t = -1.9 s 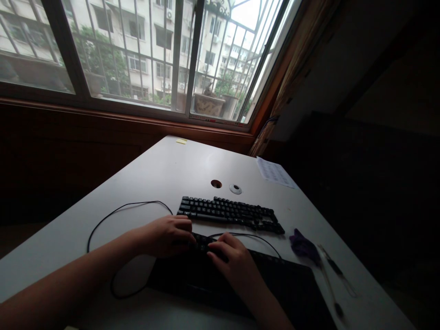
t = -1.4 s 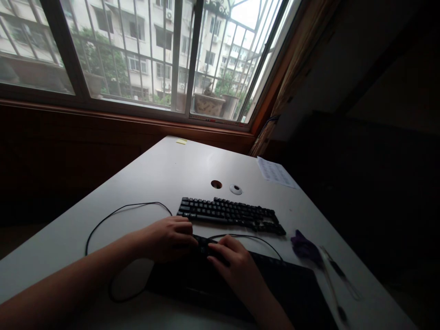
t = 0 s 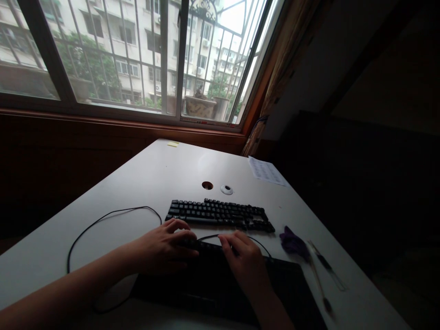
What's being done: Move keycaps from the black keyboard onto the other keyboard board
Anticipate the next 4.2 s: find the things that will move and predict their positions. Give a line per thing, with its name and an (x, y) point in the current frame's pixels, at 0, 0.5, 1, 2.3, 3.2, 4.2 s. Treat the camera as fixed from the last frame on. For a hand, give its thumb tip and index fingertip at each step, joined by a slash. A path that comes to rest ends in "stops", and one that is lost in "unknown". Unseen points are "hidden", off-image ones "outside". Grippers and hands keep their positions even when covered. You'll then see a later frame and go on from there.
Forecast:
black keycap: (206, 201) (206, 201) (206, 199) (206, 198) (205, 195) (206, 253)
left hand: (183, 264)/(197, 256) (184, 267)/(198, 256) (180, 254)/(196, 243) stops
right hand: (224, 238)/(220, 244) (221, 219)/(217, 221) (207, 198)/(207, 197) (207, 194)/(205, 196) (205, 197)/(204, 193) (211, 255)/(208, 257)

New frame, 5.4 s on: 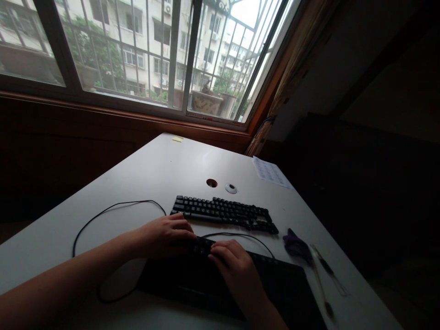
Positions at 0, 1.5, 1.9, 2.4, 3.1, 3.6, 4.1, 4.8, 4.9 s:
left hand: (186, 251)/(198, 240) (185, 251)/(198, 240) (188, 252)/(201, 243) (190, 259)/(211, 251) (190, 261)/(209, 256) (189, 255)/(209, 252) (189, 250)/(199, 245) (189, 251)/(197, 250) (189, 251)/(197, 250)
right hand: (214, 254)/(211, 256) (214, 254)/(212, 257) (216, 251)/(217, 255) (214, 258)/(217, 262) (215, 258)/(218, 262) (214, 258)/(218, 262) (217, 252)/(216, 253) (213, 255)/(206, 255) (213, 255)/(206, 256)

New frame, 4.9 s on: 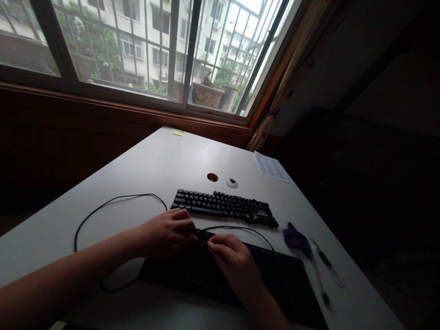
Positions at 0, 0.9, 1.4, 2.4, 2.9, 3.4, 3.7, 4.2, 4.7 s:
right hand: (214, 247)/(207, 248) (212, 250)/(207, 255) (215, 250)/(209, 250) (217, 190)/(217, 189) (215, 190)/(213, 190) (215, 186)/(214, 186) (215, 189)/(212, 190) stops

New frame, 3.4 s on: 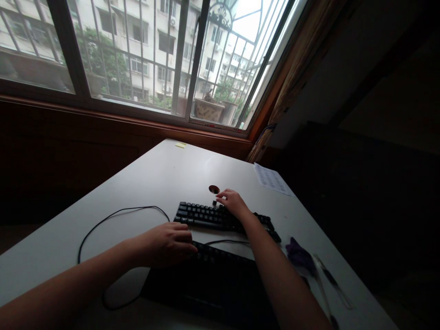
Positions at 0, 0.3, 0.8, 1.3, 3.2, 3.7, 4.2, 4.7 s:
black keycap: (214, 204) (215, 203) (215, 202) (215, 199) (220, 264) stops
right hand: (217, 199)/(216, 198) (217, 202)/(214, 202) (216, 199)/(214, 201) (216, 203)/(213, 201) (221, 266)/(218, 271) (224, 264)/(222, 268) stops

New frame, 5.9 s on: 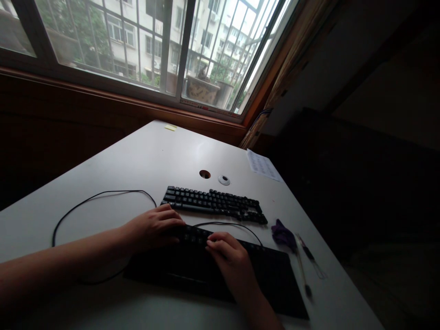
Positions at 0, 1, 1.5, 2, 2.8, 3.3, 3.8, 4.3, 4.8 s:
right hand: (211, 244)/(208, 252) (214, 244)/(205, 245) (213, 245)/(205, 248) (213, 245)/(207, 243) (213, 245)/(205, 247) (214, 246)/(205, 245) (213, 245)/(207, 245) (213, 245)/(205, 248) (211, 249)/(204, 248)

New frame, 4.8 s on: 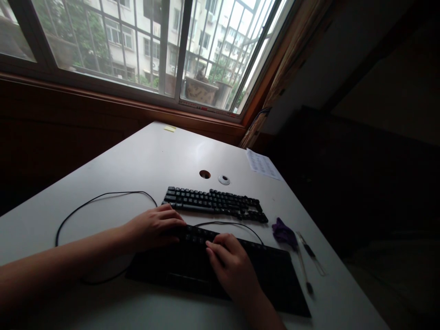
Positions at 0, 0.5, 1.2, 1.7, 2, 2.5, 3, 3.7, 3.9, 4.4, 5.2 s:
black keycap: (212, 191) (212, 191) (211, 190) (212, 189) (213, 185) (236, 204) (225, 245) (214, 243) stops
right hand: (212, 248)/(205, 247) (226, 199)/(222, 200) (211, 188)/(210, 188) (212, 190)/(210, 188) (212, 187)/(211, 185) (236, 207)/(236, 203) (230, 248)/(228, 244) (218, 246)/(212, 245) stops

